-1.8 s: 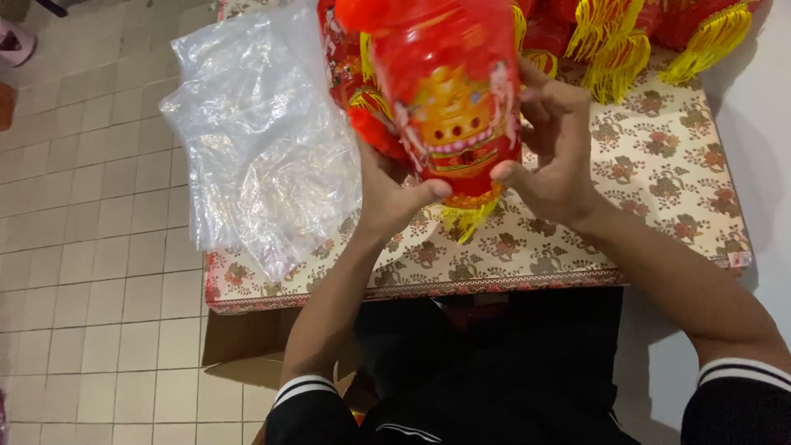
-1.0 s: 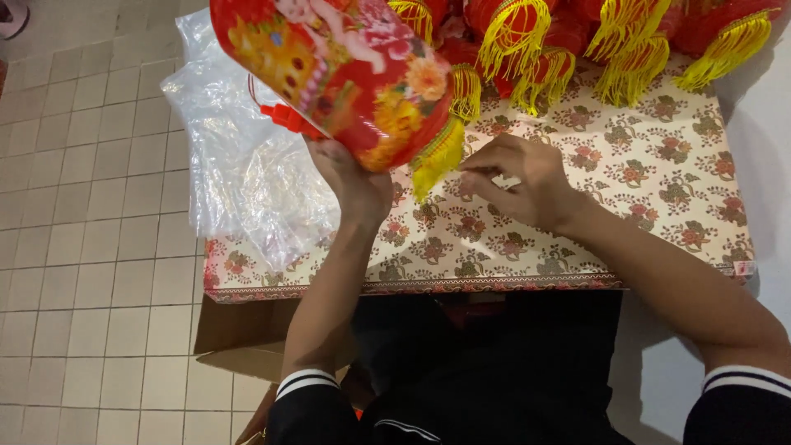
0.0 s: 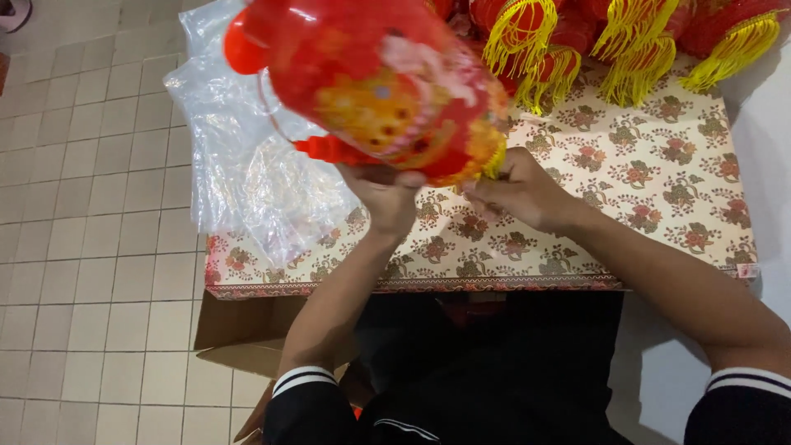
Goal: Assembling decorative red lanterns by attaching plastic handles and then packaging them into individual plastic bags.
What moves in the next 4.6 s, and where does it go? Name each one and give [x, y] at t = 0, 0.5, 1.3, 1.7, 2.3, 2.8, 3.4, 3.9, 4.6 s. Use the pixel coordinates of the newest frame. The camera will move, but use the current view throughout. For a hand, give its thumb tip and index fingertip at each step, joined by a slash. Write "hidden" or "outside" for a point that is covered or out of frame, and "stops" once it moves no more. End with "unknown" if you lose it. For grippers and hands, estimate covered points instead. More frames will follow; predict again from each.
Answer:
red lantern with yellow tassel: [386, 84] [397, 86] [322, 72] [428, 84] [600, 83] [618, 119] [608, 122] [630, 127] [630, 127]
orange-red plastic lantern handle: [334, 151] [339, 130] [281, 129] [357, 114] [416, 132] [425, 168] [458, 180] [473, 156] [473, 149]
left hand: [437, 183]/[349, 124] [409, 171]/[362, 97] [337, 157]/[300, 93] [436, 156]/[388, 83] [424, 139]/[420, 130] [432, 175]/[435, 169] [459, 193]/[465, 169] [470, 172]/[463, 148] [473, 165]/[457, 139]
right hand: [467, 187]/[466, 201] [473, 166]/[458, 157] [479, 164]/[471, 178] [544, 137]/[523, 67] [653, 157]/[660, 26] [653, 159]/[624, 71] [619, 140]/[621, 54] [475, 169]/[489, 149] [477, 159]/[495, 135]

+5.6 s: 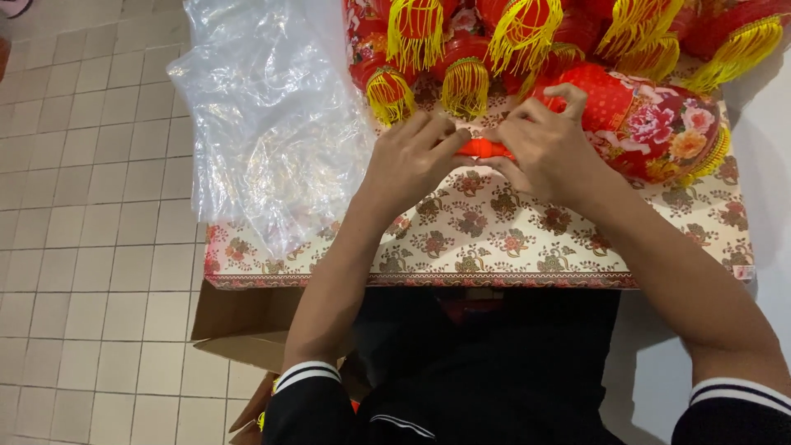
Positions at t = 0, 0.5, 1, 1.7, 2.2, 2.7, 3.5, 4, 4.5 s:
orange-red plastic lantern handle: [477, 148] [472, 148] [467, 142] [447, 131] [421, 123] [427, 130] [395, 101] [425, 124] [468, 147]
small blue and white battery: hidden hidden hidden [472, 132] [444, 146] [444, 146] [444, 146] [444, 146] hidden
left hand: [474, 164]/[465, 138] [472, 162]/[463, 145] [469, 153]/[461, 138] [450, 142]/[446, 128] [437, 132]/[430, 112] [450, 151]/[451, 140] [400, 100]/[389, 93] [436, 126]/[428, 116] [458, 144]/[456, 135]
right hand: [484, 157]/[498, 141] [483, 153]/[499, 145] [485, 143]/[492, 143] [477, 144]/[497, 129] [465, 146]/[468, 145] [457, 152]/[468, 133] [460, 163]/[470, 145] [467, 158]/[468, 151] [463, 163]/[462, 119]

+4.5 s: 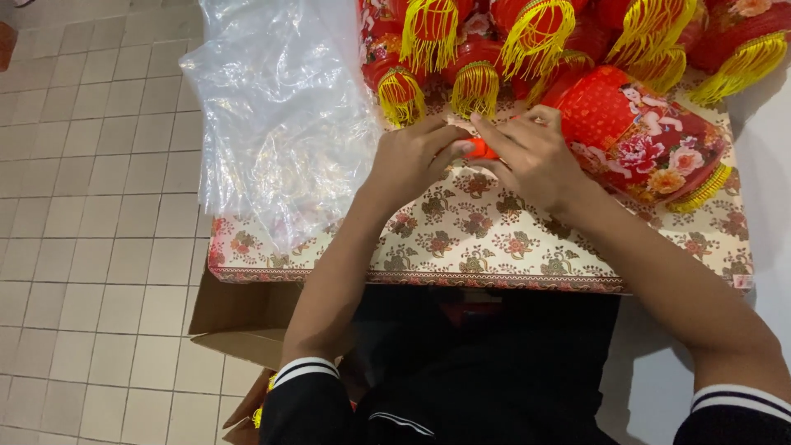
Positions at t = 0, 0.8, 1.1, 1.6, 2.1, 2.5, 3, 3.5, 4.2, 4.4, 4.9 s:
red lantern with yellow tassel: [640, 136] [640, 136] [640, 136] [640, 136] [640, 136] [640, 136] [640, 136] [640, 136] [581, 136] [568, 117] [528, 135]
orange-red plastic lantern handle: [477, 148] [478, 139] [486, 141] [487, 137] [479, 135] [482, 138] [488, 139] [505, 135] [464, 131] [463, 124] hidden
left hand: [468, 145]/[465, 137] [478, 146]/[469, 129] [471, 140]/[463, 139] [468, 136]/[473, 126] [474, 144]/[465, 123] [474, 147]/[471, 126] [478, 149]/[478, 123] [481, 139]/[478, 124] [475, 180]/[488, 123] [486, 182]/[482, 114] [501, 176]/[492, 103]
right hand: [471, 164]/[473, 120] [493, 150]/[503, 134] [493, 156]/[508, 137] [491, 150]/[506, 137] [497, 150]/[515, 134] [498, 152]/[515, 138] [499, 148]/[512, 137] [509, 142]/[517, 110] [591, 150]/[631, 21] [607, 135]/[588, 26] [575, 109]/[512, 92]

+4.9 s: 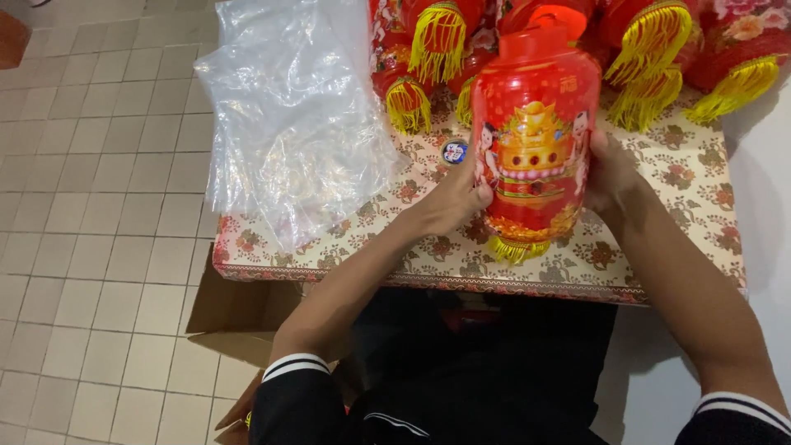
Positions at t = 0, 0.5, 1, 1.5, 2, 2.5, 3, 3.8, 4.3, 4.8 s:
red lantern with yellow tassel: [534, 142] [529, 141] [539, 131] [565, 123] [506, 224] [501, 245] [451, 240] [416, 188] [403, 201] [361, 213]
clear plastic bag: [299, 124] [299, 124] [299, 124] [289, 130] [283, 149] [300, 185] [326, 236] [364, 209] [359, 221] [356, 261]
left hand: [506, 181]/[498, 113] [492, 170]/[485, 106] [474, 174]/[458, 91] [332, 226]/[323, 196] [367, 201]/[363, 187] [375, 205]/[379, 192] [421, 234]/[421, 218] [461, 288]/[469, 255] [396, 265]/[420, 253] [454, 301]/[472, 296]
right hand: [578, 121]/[519, 103] [607, 114]/[534, 92] [584, 150]/[526, 92] [612, 152]/[573, 126] [550, 272]/[474, 180] [499, 287]/[458, 192] [423, 246]/[441, 187] [443, 271]/[480, 179] [456, 256]/[476, 175] [442, 244]/[465, 236]

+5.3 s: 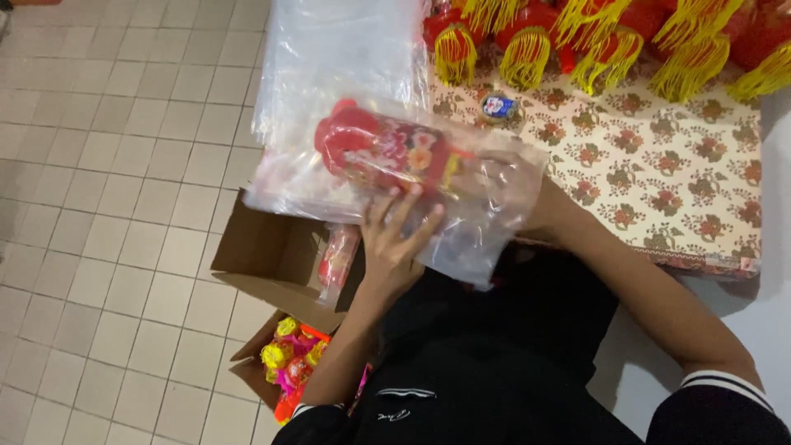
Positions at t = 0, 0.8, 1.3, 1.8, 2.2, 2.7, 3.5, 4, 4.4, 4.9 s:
red lantern with yellow tassel: [389, 151] [368, 146] [374, 145] [381, 144] [388, 148] [403, 166] [410, 181] [409, 174] [417, 177] [418, 178]
clear plastic bag: [402, 183] [402, 181] [408, 177] [417, 173] [430, 164] [439, 177] [439, 178] [437, 172] [445, 175] [441, 176]
left hand: [436, 234]/[442, 209] [396, 212]/[404, 198] [410, 197]/[409, 194] [405, 199]/[418, 196] [317, 206]/[343, 184] [324, 215]/[337, 208] [308, 184]/[318, 195] [299, 188]/[307, 184] [306, 165]/[310, 131] [387, 159]/[387, 153]
right hand: [473, 211]/[466, 193] [462, 189]/[438, 162] [540, 199]/[573, 162] [498, 229]/[489, 220] [563, 188]/[556, 191] [565, 228]/[584, 176] [585, 171]/[567, 181] [592, 163]/[576, 173] [584, 152]/[569, 173] [605, 155]/[660, 123]

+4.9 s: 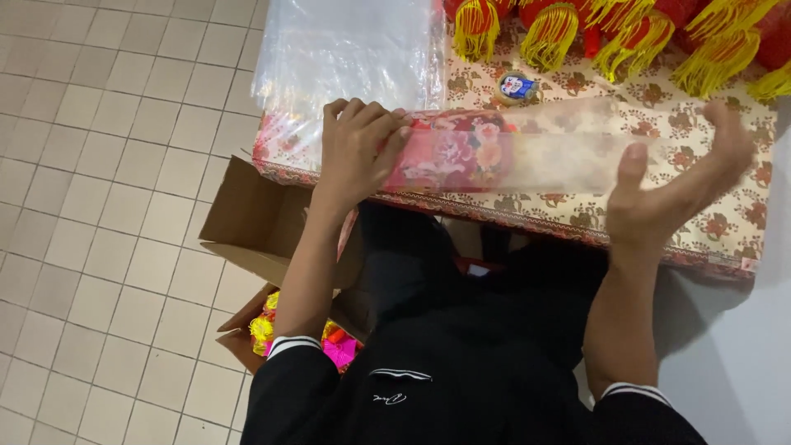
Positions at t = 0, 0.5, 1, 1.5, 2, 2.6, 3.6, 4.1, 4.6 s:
red lantern with yellow tassel: [439, 151] [447, 156] [463, 144] [568, 154] [577, 193] [516, 184] [471, 36] [454, 35] [432, 50]
clear plastic bag: [463, 151] [469, 157] [480, 140] [613, 128] [586, 183] [512, 191] [464, 38] [454, 35] [432, 50]
left hand: [408, 128]/[407, 121] [404, 140]/[419, 116] [478, 189]/[439, 96] [545, 209]/[469, 126] [529, 251]/[465, 152] [500, 261]/[463, 93] [507, 56]/[479, 7] [473, 64]/[470, 33] [446, 113]/[446, 86]
right hand: [646, 139]/[711, 109] [481, 146]/[459, 126] [540, 150]/[536, 114] [609, 139]/[638, 16] [616, 125]/[550, 106] [522, 18]/[483, 60] [509, 61]/[521, 12] [491, 70]/[489, 46] [434, 91]/[438, 56]

